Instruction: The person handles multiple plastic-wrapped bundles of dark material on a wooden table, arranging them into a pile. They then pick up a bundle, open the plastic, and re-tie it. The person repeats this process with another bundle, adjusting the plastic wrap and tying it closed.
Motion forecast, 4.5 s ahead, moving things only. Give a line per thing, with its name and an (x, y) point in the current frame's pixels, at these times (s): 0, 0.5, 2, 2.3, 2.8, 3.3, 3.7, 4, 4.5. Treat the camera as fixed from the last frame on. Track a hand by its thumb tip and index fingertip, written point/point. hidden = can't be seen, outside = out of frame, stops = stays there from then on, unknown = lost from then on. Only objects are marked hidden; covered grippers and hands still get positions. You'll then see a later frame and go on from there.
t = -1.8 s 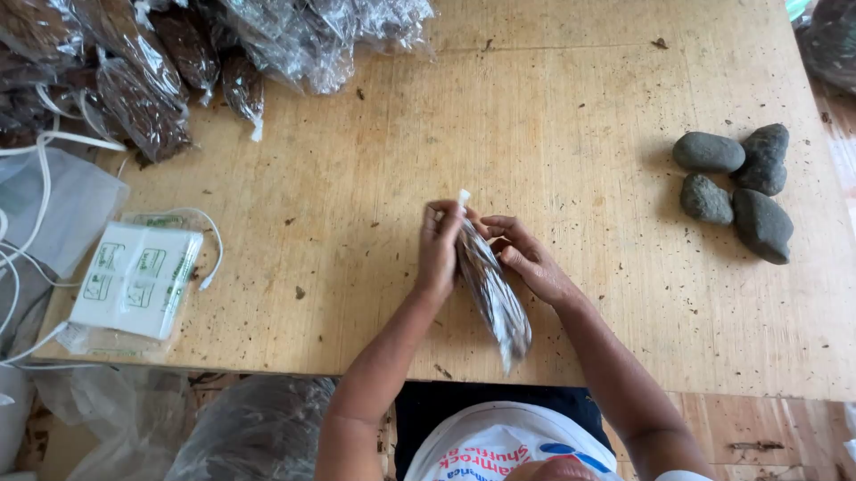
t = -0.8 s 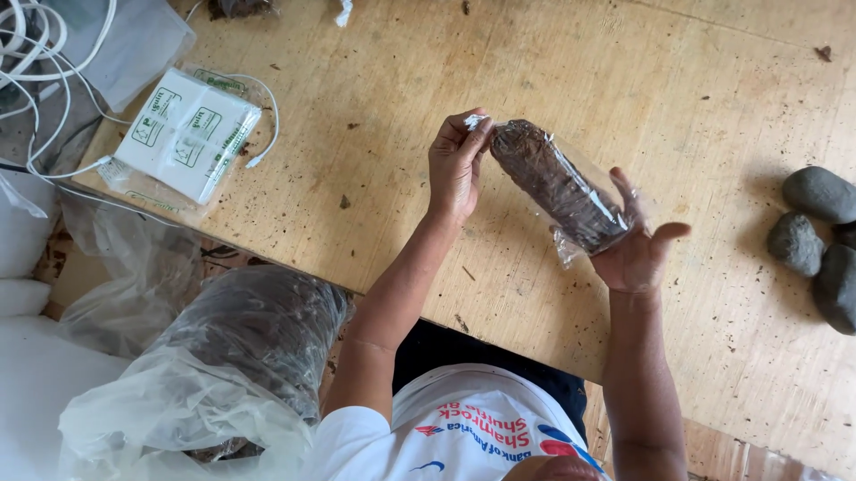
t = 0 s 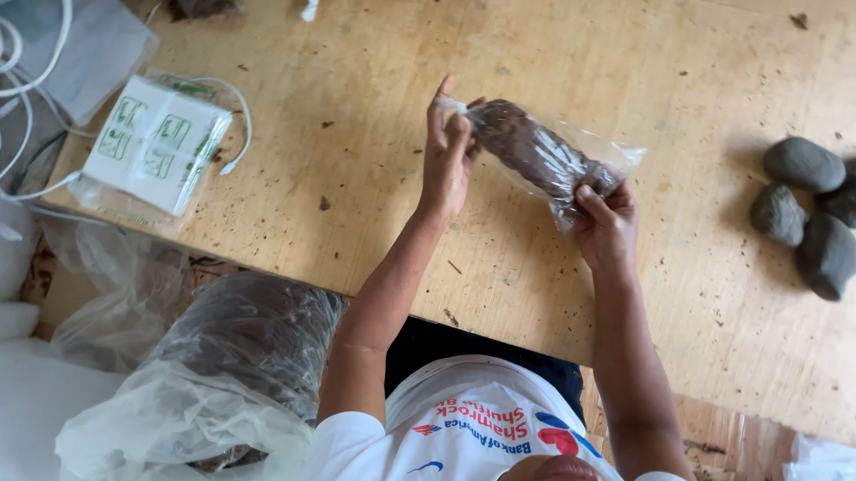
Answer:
knotted plastic bag of brown leaves: (546, 160) (522, 142) (518, 138) (534, 146) (503, 115) (513, 147) (523, 156) (506, 166) (508, 170)
left hand: (463, 121)/(447, 80) (491, 130)/(473, 121) (506, 141)/(503, 116) (535, 158)/(528, 132) (526, 137)/(512, 110) (558, 192)/(542, 150) (555, 170)/(516, 99) (491, 144)/(468, 76) (500, 136)/(484, 98)
right hand: (580, 191)/(596, 180) (567, 189)/(583, 162) (575, 188)/(582, 160) (569, 180)/(582, 156) (554, 196)/(542, 169) (528, 204)/(565, 148) (534, 209)/(559, 157) (521, 226)/(541, 168) (510, 243)/(555, 157)

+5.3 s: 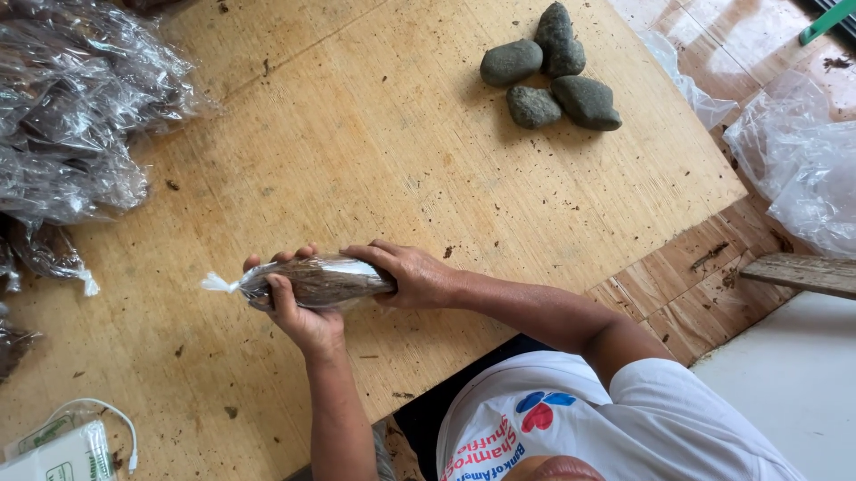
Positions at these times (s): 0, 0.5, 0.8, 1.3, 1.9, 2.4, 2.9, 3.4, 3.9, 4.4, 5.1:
knotted plastic bag of brown leaves: (318, 282) (315, 255) (301, 263) (313, 259) (353, 184) (382, 159) (337, 200) (331, 208) (354, 227) (368, 242) (361, 286)
left hand: (271, 272)/(252, 257) (360, 260)/(331, 239) (335, 264)/(304, 247) (340, 267)/(320, 242) (374, 257)/(361, 239) (344, 256)/(335, 249) (387, 257)/(360, 231) (395, 256)/(375, 237) (373, 260)/(370, 252) (386, 256)/(383, 264) (360, 320)/(328, 274)
right hand: (372, 301)/(345, 246) (366, 287)/(353, 239) (370, 272)/(364, 218) (364, 290)/(353, 221) (377, 236)/(376, 223) (391, 211)/(395, 196) (375, 246)/(381, 218) (382, 235)/(375, 233) (375, 275)/(381, 194) (368, 278)/(362, 221) (378, 291)/(358, 254)

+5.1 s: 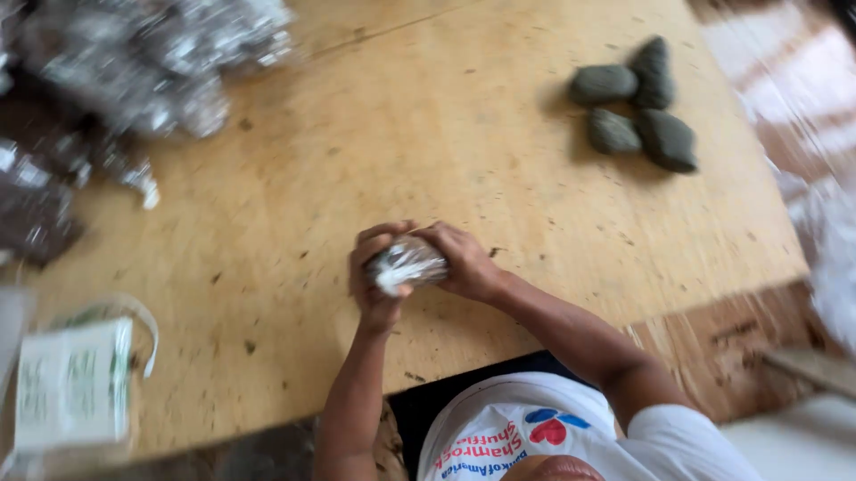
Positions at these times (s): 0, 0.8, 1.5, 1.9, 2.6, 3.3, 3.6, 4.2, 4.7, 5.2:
knotted plastic bag of brown leaves: (408, 263) (364, 246) (404, 234) (389, 244) hidden hidden hidden hidden hidden hidden
left hand: (406, 293)/(385, 242) (291, 233)/(296, 224) (364, 224)/(358, 202) (342, 250)/(338, 230) outside (371, 245)/(376, 239) (379, 234)/(379, 232) (388, 233)/(375, 230) (394, 233)/(380, 230) (399, 231)/(382, 228)
right hand: (417, 273)/(409, 232) (403, 272)/(408, 222) (451, 209)/(432, 186) (452, 194)/(458, 187) (452, 188)/(449, 196) (428, 231)/(424, 217) (405, 274)/(398, 243) (408, 267)/(414, 223) (414, 261)/(411, 236) (410, 262)/(420, 253)

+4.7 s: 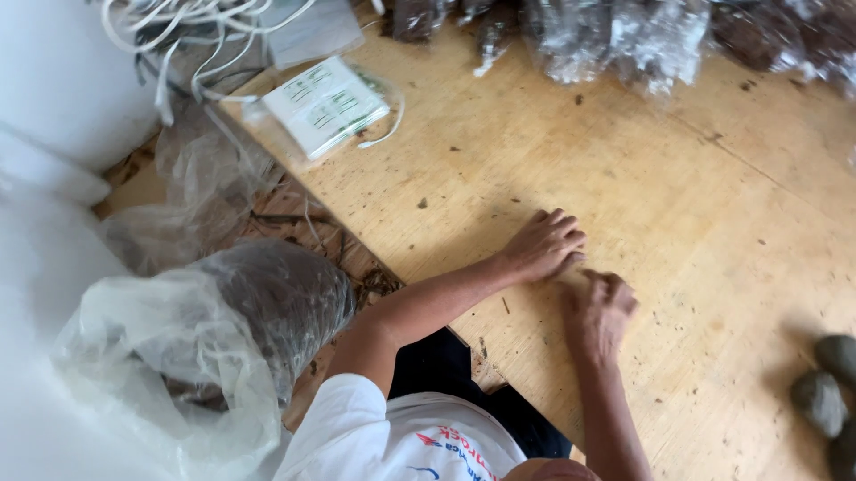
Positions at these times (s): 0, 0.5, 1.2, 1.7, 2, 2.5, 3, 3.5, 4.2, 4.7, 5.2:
bunch of open bags of brown leaves: (571, 35) (571, 35) (571, 35) (571, 35) (571, 35) (571, 35) (571, 35) (571, 35) (571, 35) outside (568, 63)
left hand: (584, 257)/(576, 244) (584, 260)/(574, 246) (592, 259)/(580, 248) (597, 260)/(594, 244) (601, 266)/(599, 241) (594, 264)/(616, 223) (596, 260)/(607, 233) (599, 256)/(613, 232) (609, 124)/(626, 51) (576, 47)/(592, 28) (576, 147)/(589, 142)
right hand: (562, 288)/(582, 273) (568, 285)/(583, 288) (597, 288)/(604, 288) (595, 284)/(621, 271) (593, 284)/(630, 271) (567, 293)/(604, 258) (565, 290)/(595, 263) (569, 282)/(600, 259) (580, 276)/(610, 249) (579, 278)/(609, 251) (575, 280)/(603, 257)

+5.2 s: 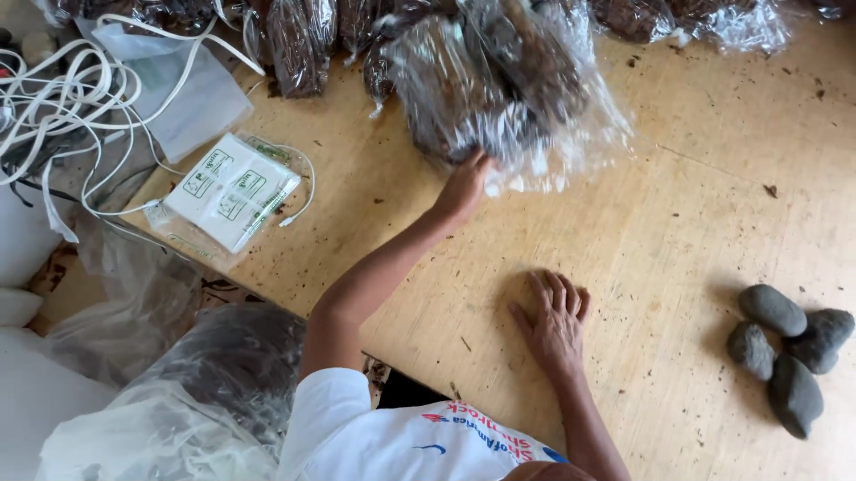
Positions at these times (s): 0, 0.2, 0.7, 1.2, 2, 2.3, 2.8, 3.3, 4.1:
bunch of open bags of brown leaves: (457, 94) (466, 159) (479, 225) (473, 226) (468, 279) (441, 251) (441, 244) (436, 248) (439, 241)
dark bundle in open clear bag: hidden hidden (569, 266) (601, 261) (580, 245) stops
dark bundle in long clear bag: (542, 67) (578, 151) (655, 251) stops
slim dark bundle in clear bag: hidden hidden (628, 178) (628, 178) (628, 178) (628, 178) (628, 178) (647, 172) (649, 193)
dark brown roll in clear bag: hidden hidden hidden (407, 232) (408, 301) (376, 288) stops
left hand: (484, 178)/(494, 171) (477, 251)/(495, 247) (479, 310)/(491, 294) (474, 314)/(493, 301) (486, 379)/(493, 377) (471, 333)/(477, 328) (472, 336)/(479, 314) (465, 331)/(479, 317) (473, 333)/(488, 331)
right hand: (511, 307)/(532, 276) (504, 310)/(532, 286) (538, 309)/(536, 290) (573, 331)/(560, 322) (505, 352)/(528, 293) (478, 308)/(498, 251) (533, 199)/(564, 142) (613, 163)/(622, 146) (620, 181)/(650, 162)

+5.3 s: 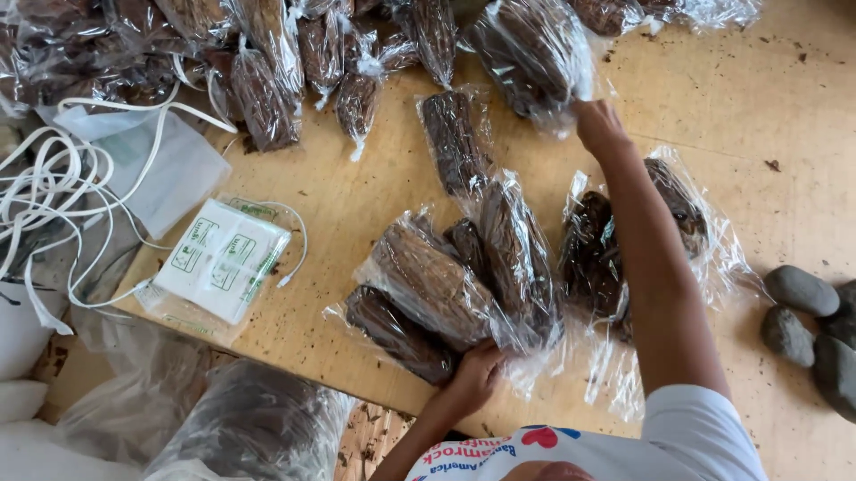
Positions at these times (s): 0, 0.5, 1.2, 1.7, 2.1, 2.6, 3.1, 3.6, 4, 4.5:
bunch of open bags of brown leaves: (452, 281) (451, 282) (441, 292) (431, 256) (437, 231) (439, 212) (441, 207) (439, 205) (435, 209) (434, 211)
short dark bundle in open bag: (456, 143) (456, 143) (439, 134) (470, 113) (508, 143) stops
bunch of bagged dark bundles: (532, 56) (598, 131) stops
small knotted dark bundle: (397, 53) (397, 53) (397, 53) (397, 53) (397, 53) (397, 53) (397, 53) (397, 53) (397, 53) (387, 30)
left hand: (501, 363)/(517, 356) (493, 366)/(513, 360) (491, 366)/(497, 377) (467, 337)/(476, 326) (469, 304)/(471, 300) (456, 293)/(464, 288) (461, 286)/(465, 287) (457, 297)/(472, 292) (462, 304)/(464, 303) (462, 298)/(466, 297)
right hand: (587, 122)/(572, 107) (638, 224)/(632, 222) (429, 197)/(420, 170) (495, 166)/(473, 146) (540, 195)/(515, 181) (532, 203)/(524, 191) (418, 101)/(412, 80) (406, 71)/(380, 37) (384, 58)/(388, 39) (391, 16)/(390, 17)

